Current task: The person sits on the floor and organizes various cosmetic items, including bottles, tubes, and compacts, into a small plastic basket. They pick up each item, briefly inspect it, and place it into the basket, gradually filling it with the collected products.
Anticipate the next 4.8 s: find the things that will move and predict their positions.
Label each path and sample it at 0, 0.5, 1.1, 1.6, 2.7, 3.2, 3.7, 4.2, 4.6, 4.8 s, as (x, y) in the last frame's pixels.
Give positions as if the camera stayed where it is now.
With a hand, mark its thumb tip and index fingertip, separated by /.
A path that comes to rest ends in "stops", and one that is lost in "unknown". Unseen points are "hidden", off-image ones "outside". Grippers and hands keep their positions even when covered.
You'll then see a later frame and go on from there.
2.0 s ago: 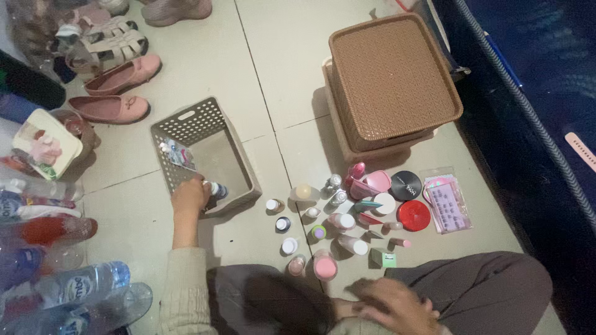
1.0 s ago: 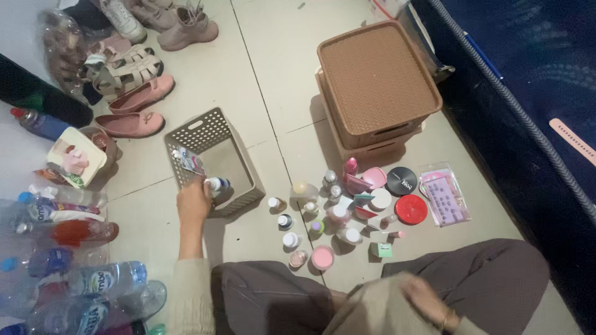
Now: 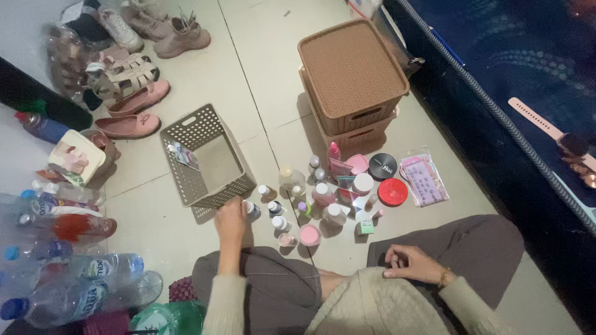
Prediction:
small white bottle with blue label: (250, 209) (252, 197) stops
colorful face mask sachet: (183, 155) (183, 155) (184, 153) (186, 152) (439, 179) (438, 180) (439, 188) stops
left hand: (245, 202)/(240, 206) (249, 191)/(240, 189) (185, 153)/(173, 145) (184, 151)/(174, 148) (282, 242)/(270, 221) (345, 249)/(335, 222) outside (497, 322)/(506, 266) (322, 214)/(306, 174) (262, 229)/(234, 198)
right hand: (385, 276)/(390, 266) (402, 273)/(406, 255) (449, 251)/(462, 248) (441, 248)/(453, 247) (434, 179)/(439, 174) (432, 175)/(452, 170) (443, 166)/(469, 155) (304, 319)/(284, 301) (399, 203)/(428, 165) (431, 218)/(483, 181)

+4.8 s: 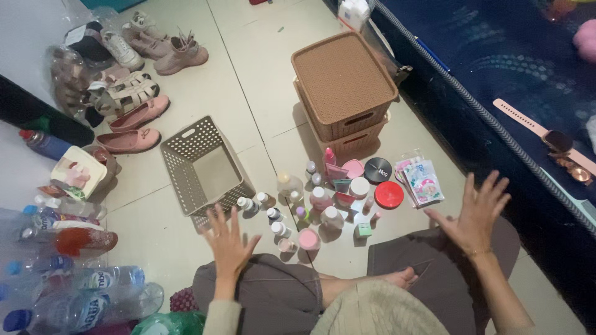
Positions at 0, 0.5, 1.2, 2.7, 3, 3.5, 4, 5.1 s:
gray perforated plastic basket: (206, 168) (205, 166) (191, 202) (201, 211) stops
pink milk cleanser bottle: (320, 198) (320, 198) (320, 198) (343, 178) (354, 206) (345, 219) (342, 230) (328, 240)
left hand: (261, 233)/(233, 204) (220, 199)/(215, 188) (201, 238)/(193, 237) (234, 240)/(204, 232) (332, 218)/(328, 190) (319, 221)/(337, 206) (337, 221)/(320, 193) (304, 201)/(306, 189)
right hand: (426, 214)/(473, 174) (419, 217)/(459, 180) (422, 213)/(457, 179) (350, 174)/(348, 156) (361, 159)/(356, 151) (374, 217)/(360, 190) (350, 234)/(350, 209) (344, 239)/(335, 218)

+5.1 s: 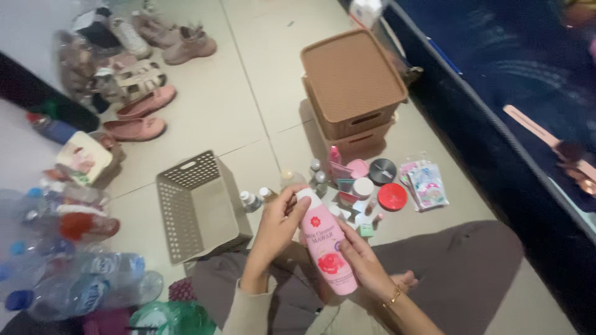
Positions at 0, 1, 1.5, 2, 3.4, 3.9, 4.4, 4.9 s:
pink milk cleanser bottle: (326, 242) (176, 184) (171, 181) stops
translucent rose toner bottle: (329, 218) (329, 218) (329, 218) (333, 209) (353, 249) (202, 222) (192, 175) (189, 169)
left hand: (303, 202)/(305, 190) (161, 181)/(158, 174) (183, 186)/(169, 172) (299, 213)/(288, 196) (360, 263)/(353, 240) (215, 230)/(181, 213) (192, 182)/(180, 166) (187, 178)/(172, 162)
right hand: (341, 242)/(333, 221) (377, 248)/(367, 242) (362, 246)/(354, 239) (329, 211)/(331, 195) (358, 218)/(341, 201) (331, 257)/(319, 232) (367, 246)/(361, 230) (356, 247)/(347, 236)

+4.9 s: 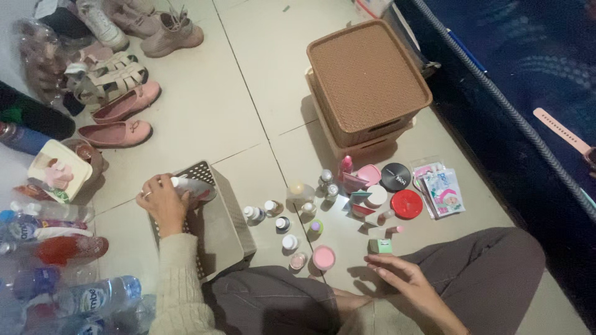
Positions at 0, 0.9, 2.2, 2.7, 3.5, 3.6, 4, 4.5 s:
clear Ovale bottle with yellow cap: (300, 194) (299, 188) (336, 260) (245, 218) (207, 187) (205, 183) (207, 185) (209, 188)
left hand: (190, 193)/(173, 176) (299, 185)/(298, 175) (328, 212)/(337, 208) (209, 215)/(196, 201) (211, 178)/(196, 182) (210, 176)/(197, 180) (233, 171)/(213, 156) (326, 195)/(327, 180)
right hand: (381, 272)/(369, 259) (388, 268)/(386, 263) (355, 294)/(348, 269) (378, 265)/(398, 225) (444, 242)/(471, 221) (443, 241)/(469, 221) (442, 242)/(465, 222) (446, 243)/(462, 227)

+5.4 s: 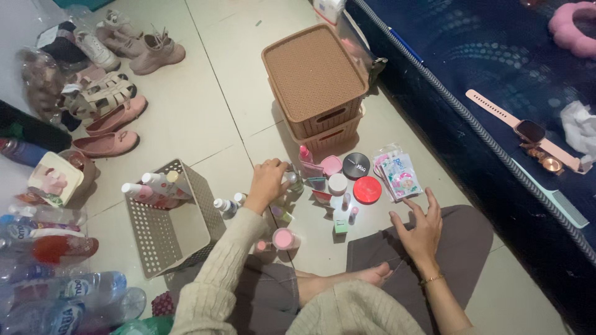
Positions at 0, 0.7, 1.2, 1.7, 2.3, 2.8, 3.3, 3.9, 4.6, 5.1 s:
olive oil bottle with green label: (287, 174) (294, 197) (297, 235) (157, 214) (159, 208) (153, 209) stops
clear olive oil bottle with green label: (295, 183) (295, 183) (295, 183) (295, 183) (295, 183) (286, 172) (275, 206) (304, 239) (292, 228) (290, 230)
left hand: (287, 183)/(287, 169) (274, 173)/(271, 170) (279, 189)/(282, 185) (135, 206)/(131, 193) (142, 206)/(141, 201) (140, 206)/(131, 198) (250, 189)/(261, 184) (290, 231)/(296, 209) (282, 217)/(287, 203) (279, 215)/(289, 207)
right hand: (391, 216)/(403, 200) (355, 230)/(355, 215) (319, 270)/(315, 260) (309, 278)/(309, 230) (308, 231)/(306, 205) (282, 167)/(276, 158) (281, 161)/(281, 159) (297, 195)/(293, 187) (298, 211)/(299, 173) (298, 211)/(298, 178)

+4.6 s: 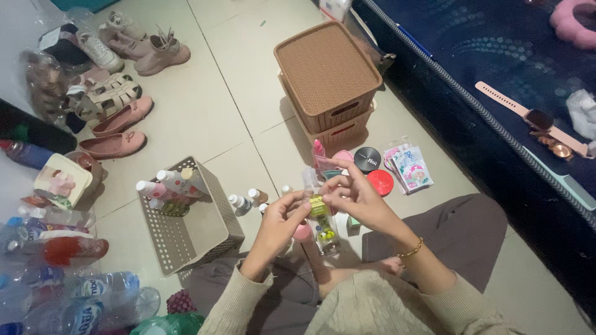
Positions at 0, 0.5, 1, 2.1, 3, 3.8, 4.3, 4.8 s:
clear olive oil bottle with green label: (321, 217) (322, 217) (237, 222) (170, 210) (177, 212) stops
pink cylindrical bottle with clear cap: (303, 232) (303, 232) (303, 232) (303, 232) (310, 233) (350, 233) (336, 245) (330, 245)
left hand: (309, 206)/(312, 194) (306, 205)/(315, 198) (230, 210)/(220, 207) (169, 216)/(158, 209) (323, 236)/(306, 217) (323, 205)/(332, 181) (330, 206)/(325, 185) (308, 195)/(321, 194)
right hand: (327, 199)/(327, 163) (327, 199)/(325, 168) (355, 210)/(359, 179) (476, 188)/(493, 181) (471, 186)/(487, 185) (373, 226)/(337, 258) (350, 228)/(323, 246) (348, 235)/(314, 254)

